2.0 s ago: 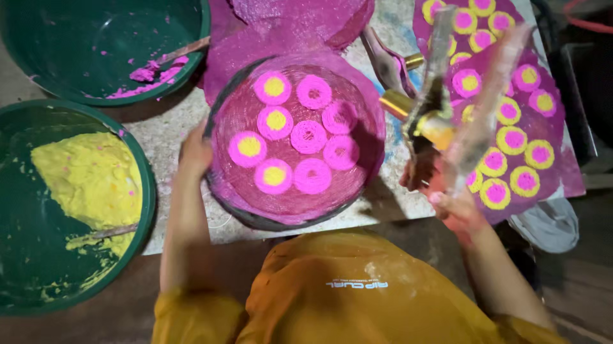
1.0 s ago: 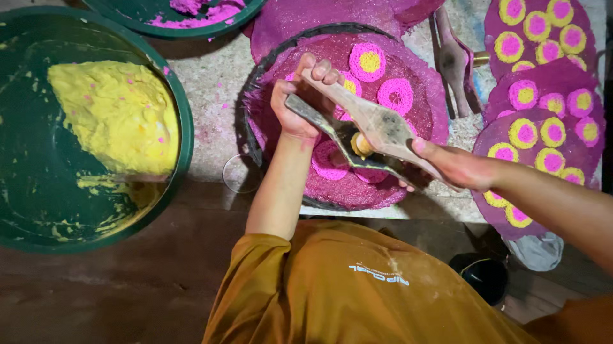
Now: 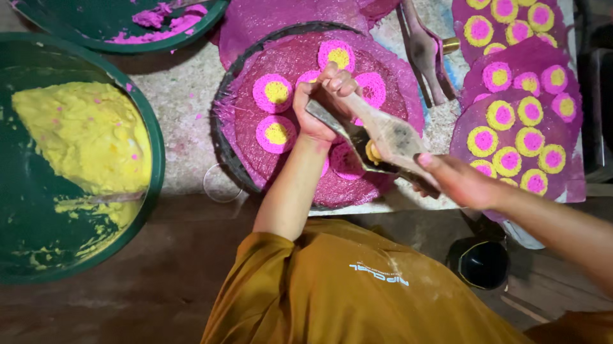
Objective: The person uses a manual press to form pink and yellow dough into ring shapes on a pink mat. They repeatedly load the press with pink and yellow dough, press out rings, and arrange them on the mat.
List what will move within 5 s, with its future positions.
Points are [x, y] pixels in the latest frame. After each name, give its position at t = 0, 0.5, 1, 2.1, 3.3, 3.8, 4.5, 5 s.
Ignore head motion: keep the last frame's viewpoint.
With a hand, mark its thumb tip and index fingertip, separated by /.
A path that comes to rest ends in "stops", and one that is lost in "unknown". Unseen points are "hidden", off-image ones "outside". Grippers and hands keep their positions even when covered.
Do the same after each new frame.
wooden press with brass barrel and yellow dough: [381, 145] [377, 132] [361, 116] [401, 113] outside outside outside outside
wooden press with brass barrel and pink dough: [426, 52] [426, 52] [426, 52] [426, 52] [426, 52] [426, 52] [437, 13] outside
left hand: [308, 84]/[325, 80] [305, 60]/[324, 56] [286, 43]/[301, 44] [346, 39]/[359, 41] [165, 9]/outside [225, 205]/[234, 193] [273, 168]/[260, 149] [269, 165]/[257, 146]
right hand: [422, 158]/[412, 185] [421, 143]/[399, 154] [400, 118]/[394, 149] [443, 124]/[432, 144] [453, 26]/[411, 40] [339, 18]/outside [443, 60]/[464, 43] outside

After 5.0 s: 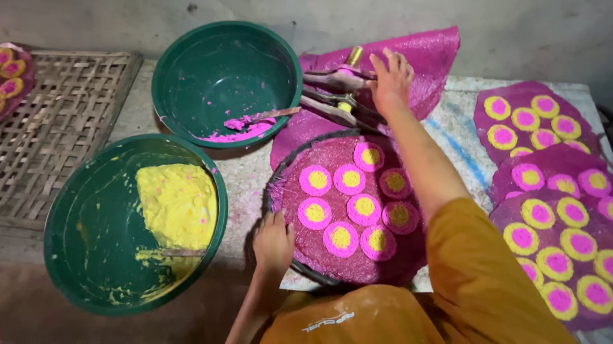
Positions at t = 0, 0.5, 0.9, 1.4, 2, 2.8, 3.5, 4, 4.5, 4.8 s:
wooden press with brass barrel and yellow dough: [343, 109] [343, 109] [343, 109] [343, 109] [343, 109] [343, 109] [343, 109] [341, 100] [341, 97] [362, 91]
wooden press with brass barrel and pink dough: [345, 76] [325, 78] stops
thin white ring mold: hidden hidden hidden hidden hidden hidden hidden hidden [263, 222] [299, 213]
round mesh mat with nine yellow-centered pink rings: [354, 205] [354, 205] [348, 203] [359, 204] [498, 162] [491, 143] [477, 134] stops
left hand: [292, 225]/[284, 209] [291, 215]/[282, 201] [290, 212]/[286, 206] [311, 198]/[310, 197] [459, 105]/[456, 105] [454, 104]/[455, 105] [272, 208]/[260, 204] [250, 244]/[245, 239] [255, 221]/[254, 218] [285, 208]/[282, 201]
right hand: [372, 84]/[374, 59] [432, 191]/[435, 184] [417, 186]/[425, 175] [437, 176]/[442, 173] outside [599, 126]/[605, 123] [447, 173]/[447, 168] [358, 112]/[374, 97] [354, 99]/[359, 92] [386, 87]/[384, 80]

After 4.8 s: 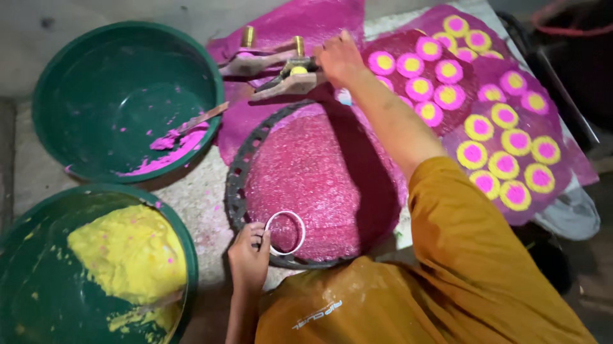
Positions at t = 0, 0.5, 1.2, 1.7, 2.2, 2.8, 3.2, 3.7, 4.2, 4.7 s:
wooden press with brass barrel and yellow dough: [297, 75] [375, 97] [313, 196] [278, 205] [281, 193] [310, 179] [369, 144] [381, 148] [378, 316] [155, 343]
thin white ring mold: [284, 233] [288, 237] [272, 234] [272, 234] [272, 234] [272, 234] [278, 231] [266, 157] stops
left hand: [267, 232]/[261, 226] [290, 249]/[259, 215] [220, 236]/[233, 182] [159, 239]/[189, 232] [174, 216]/[198, 215] [205, 213]/[229, 190] [297, 245]/[252, 218] [376, 207]/[346, 157] outside/[369, 341] outside
right hand: [324, 65]/[319, 59] [403, 129]/[388, 124] [344, 201]/[350, 225] [290, 214]/[322, 220] [291, 205]/[302, 199] [329, 183]/[349, 190] [396, 161]/[376, 176] [424, 198]/[421, 187] outside/[413, 326] [96, 317]/[91, 335]

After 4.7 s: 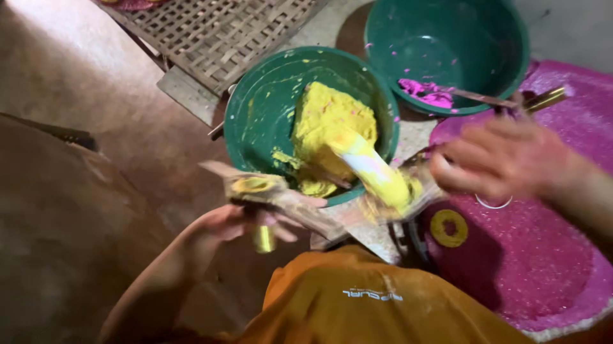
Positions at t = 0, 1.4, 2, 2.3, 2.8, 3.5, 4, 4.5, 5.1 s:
wooden press with brass barrel and yellow dough: [321, 196] [239, 107] [277, 114] [294, 113] [285, 114] [286, 117] [268, 82] [279, 82] [400, 156]
wooden spatula coated in yellow dough: [318, 172] [329, 161] [359, 123] [338, 123] [343, 125] [341, 124] [313, 134] [320, 134] [319, 172]
left hand: [273, 220]/[309, 198] [260, 108]/[240, 91] [296, 114]/[286, 80] [318, 129]/[314, 102] [304, 132]/[298, 96] [305, 126]/[294, 85] [282, 97]/[256, 62] [287, 90]/[261, 60] [365, 203]/[388, 179]
right hand: [443, 151]/[432, 157] [335, 160]/[334, 154] [383, 117]/[372, 115] [340, 126]/[340, 124] [324, 126]/[321, 121] [318, 128]/[315, 120] [318, 141]/[309, 114] [333, 144]/[328, 124] [489, 126]/[493, 69]

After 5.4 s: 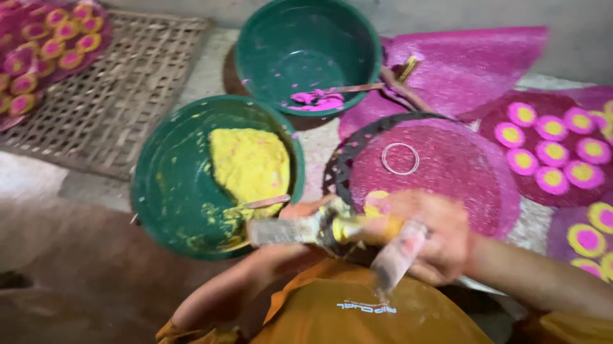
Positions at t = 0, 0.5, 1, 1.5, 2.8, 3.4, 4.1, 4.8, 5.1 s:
wooden press with brass barrel and yellow dough: [352, 231] [456, 218] [562, 216] [562, 197] [410, 184] [419, 177] [502, 188] [566, 225] [562, 228]
thin white ring mold: [400, 159] [400, 159] [400, 159] [417, 185] [406, 198] stops
round black perforated tray lined with pink mesh: [421, 189] [421, 189] [442, 196] [444, 194] [444, 194] [444, 194] [444, 194] [445, 203] [444, 195]
left hand: [349, 228]/[349, 220] [437, 241]/[440, 212] [356, 177]/[357, 166] [404, 201]/[408, 194] [345, 144]/[356, 144] [360, 134]/[373, 138] [410, 180]/[410, 154] [399, 168]/[391, 141] [370, 192]/[367, 171]
right hand: [397, 248]/[384, 231] [506, 279]/[456, 253] [562, 272]/[531, 246] [550, 250]/[525, 217] [443, 196]/[447, 233] [448, 191]/[452, 211] [543, 203]/[513, 218] [612, 270]/[557, 256] [610, 274]/[549, 252]

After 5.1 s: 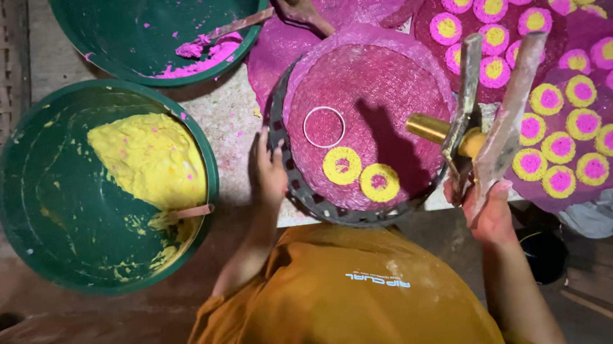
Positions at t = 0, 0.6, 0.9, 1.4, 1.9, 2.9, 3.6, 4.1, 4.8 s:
wooden press with brass barrel and yellow dough: [471, 141] [409, 135] [343, 135] [314, 125] [307, 112] [472, 136] [419, 288] [303, 331] [12, 292]
thin white ring mold: [324, 127] [317, 134] [308, 139] [308, 139] [308, 139] [325, 120] [329, 90] stops
wooden spatula coated in yellow dough: [186, 214] [186, 214] [186, 214] [186, 214] [186, 214] [186, 214] [186, 214] [186, 214] [171, 208]
left hand: [278, 150]/[266, 127] [311, 150]/[309, 124] [237, 84]/[276, 84] [233, 92]/[252, 98] [227, 76]/[247, 87] [324, 148]/[323, 90] [385, 285]/[387, 270] [263, 340]/[279, 302] [50, 281]/[13, 282]
right hand: [514, 186]/[462, 167] [444, 166]/[410, 159] [381, 139]/[386, 177] [341, 129]/[359, 149] [328, 120]/[341, 118] [512, 167]/[457, 166] [491, 313]/[477, 243] outside/[388, 291] [161, 224]/[157, 215]

